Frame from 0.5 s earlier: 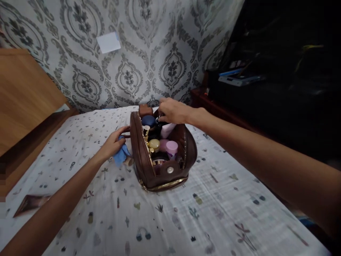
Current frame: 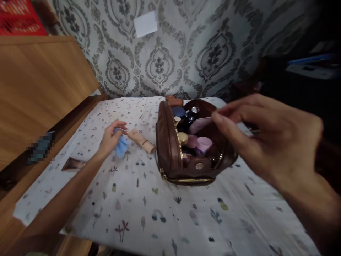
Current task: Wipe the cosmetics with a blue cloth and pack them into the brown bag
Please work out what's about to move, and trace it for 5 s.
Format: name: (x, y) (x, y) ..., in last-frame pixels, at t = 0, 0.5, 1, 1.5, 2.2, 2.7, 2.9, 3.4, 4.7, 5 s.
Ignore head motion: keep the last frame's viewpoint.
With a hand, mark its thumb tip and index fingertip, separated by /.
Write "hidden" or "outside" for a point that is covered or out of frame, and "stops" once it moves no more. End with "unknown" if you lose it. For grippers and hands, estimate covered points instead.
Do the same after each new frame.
blue cloth: (121, 144) (104, 161) (87, 178) (132, 185) (133, 178) (118, 169) (114, 166) (126, 165) (124, 168) (122, 168)
shiny rose-gold tube with silver cap: (75, 164) (75, 164) (61, 173) (96, 173) (110, 161) (128, 165) (127, 163) (125, 171) (124, 176) (124, 172)
left hand: (124, 131)/(127, 124) (113, 158)/(123, 148) (92, 161)/(93, 162) (131, 172)/(134, 176) (137, 160)/(137, 163) (121, 150)/(122, 151) (112, 149)/(114, 153) (126, 176)/(136, 170) (127, 180)/(131, 166) (124, 174)/(124, 163)
right hand: (213, 120)/(223, 135) (135, 195)/(141, 202) (127, 186)/(132, 192) (128, 180)/(128, 183) (132, 171)/(132, 170) (133, 171)/(133, 168) (132, 176)/(134, 163) (132, 181)/(138, 172) (134, 183)/(129, 175) (132, 178)/(135, 166)

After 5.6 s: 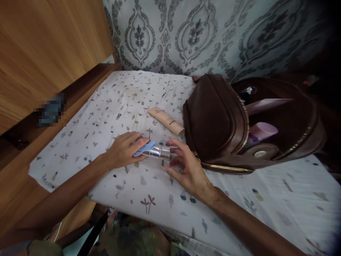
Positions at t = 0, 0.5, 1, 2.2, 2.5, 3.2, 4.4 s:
blue cloth: (144, 148) (145, 147) (145, 147) (146, 154) (159, 148) (324, 72) (232, 108)
shiny rose-gold tube with silver cap: (153, 151) (154, 151) (154, 150) (159, 158) (181, 161) outside (311, 105)
left hand: (146, 149)/(149, 142) (147, 151)/(148, 142) (147, 150)/(148, 142) (141, 150)/(153, 149) (150, 143)/(173, 146) outside (252, 102)/(240, 108)
right hand: (164, 164)/(165, 140) (163, 164)/(165, 137) (166, 160)/(161, 148) (166, 165)/(173, 164) (190, 177)/(187, 164) unknown

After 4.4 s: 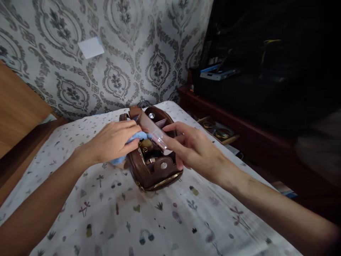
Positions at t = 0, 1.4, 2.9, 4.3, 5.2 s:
blue cloth: (131, 144) (125, 149) (118, 155) (110, 165) (93, 184)
shiny rose-gold tube with silver cap: (155, 133) (147, 137) (149, 147) (148, 141) (148, 141)
peach cosmetic tube: (122, 164) (122, 164) (122, 164) (115, 160) (107, 179)
left hand: (137, 137)/(138, 139) (135, 133)/(144, 125) (133, 137)/(140, 139) (118, 170)/(120, 155) (101, 185)/(102, 173)
right hand: (159, 137)/(159, 135) (145, 147)/(146, 134) (150, 141)/(154, 152) (108, 210)/(102, 215) (110, 179)/(110, 176)

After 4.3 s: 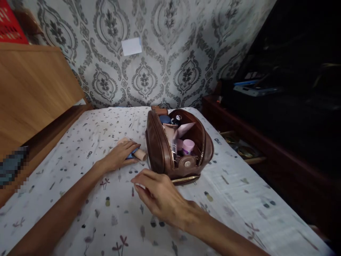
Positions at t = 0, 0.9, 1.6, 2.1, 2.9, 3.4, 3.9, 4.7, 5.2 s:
blue cloth: (132, 153) (116, 165) (113, 166) (116, 168) (117, 170) (96, 178) (93, 172) (90, 172) (99, 168)
peach cosmetic tube: (134, 150) (124, 164) (121, 166) (121, 167) (122, 168) (110, 159) (122, 172) (117, 173) (120, 187)
left hand: (139, 159)/(141, 147) (123, 167)/(124, 158) (120, 171)/(120, 161) (120, 172)/(119, 161) (121, 174)/(120, 162) (110, 165)/(111, 157) (97, 155)/(104, 149) (103, 158)/(108, 155) (108, 160)/(110, 167)
right hand: (137, 186)/(131, 190) (130, 165)/(130, 162) (126, 171)/(123, 164) (123, 171)/(125, 162) (122, 170)/(129, 170) (114, 182)/(115, 165) (107, 189)/(117, 185) (110, 195)/(118, 183) (109, 197)/(118, 187)

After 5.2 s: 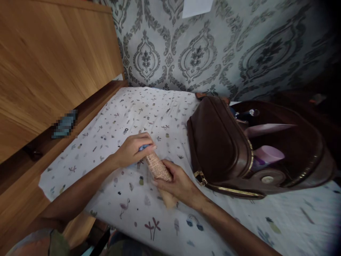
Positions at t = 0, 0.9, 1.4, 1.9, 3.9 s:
blue cloth: (143, 148) (133, 154) (145, 170) (152, 157) (161, 202)
peach cosmetic tube: (159, 173) (149, 160) (157, 156) (163, 156) (217, 156)
left hand: (155, 143)/(153, 150) (141, 123)/(144, 137) (166, 154)/(166, 149) (156, 166)/(154, 158) (184, 202)/(191, 190)
right hand: (150, 180)/(156, 172) (155, 171)/(149, 172) (160, 161)/(155, 174) (171, 153)/(170, 146) (191, 179)/(194, 157)

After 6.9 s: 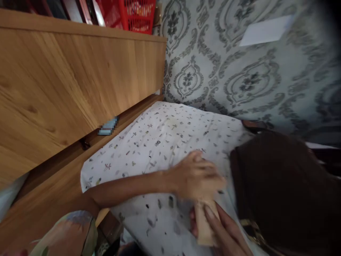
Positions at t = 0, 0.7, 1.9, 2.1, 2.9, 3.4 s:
blue cloth: hidden (217, 224) (284, 176) (281, 176) (280, 156) (265, 162)
peach cosmetic tube: (206, 217) (234, 199) outside outside outside outside
left hand: (213, 184)/(218, 184) (258, 204)/(236, 190) outside outside outside outside
right hand: (201, 201)/(193, 205) (250, 225)/(209, 206) outside unknown

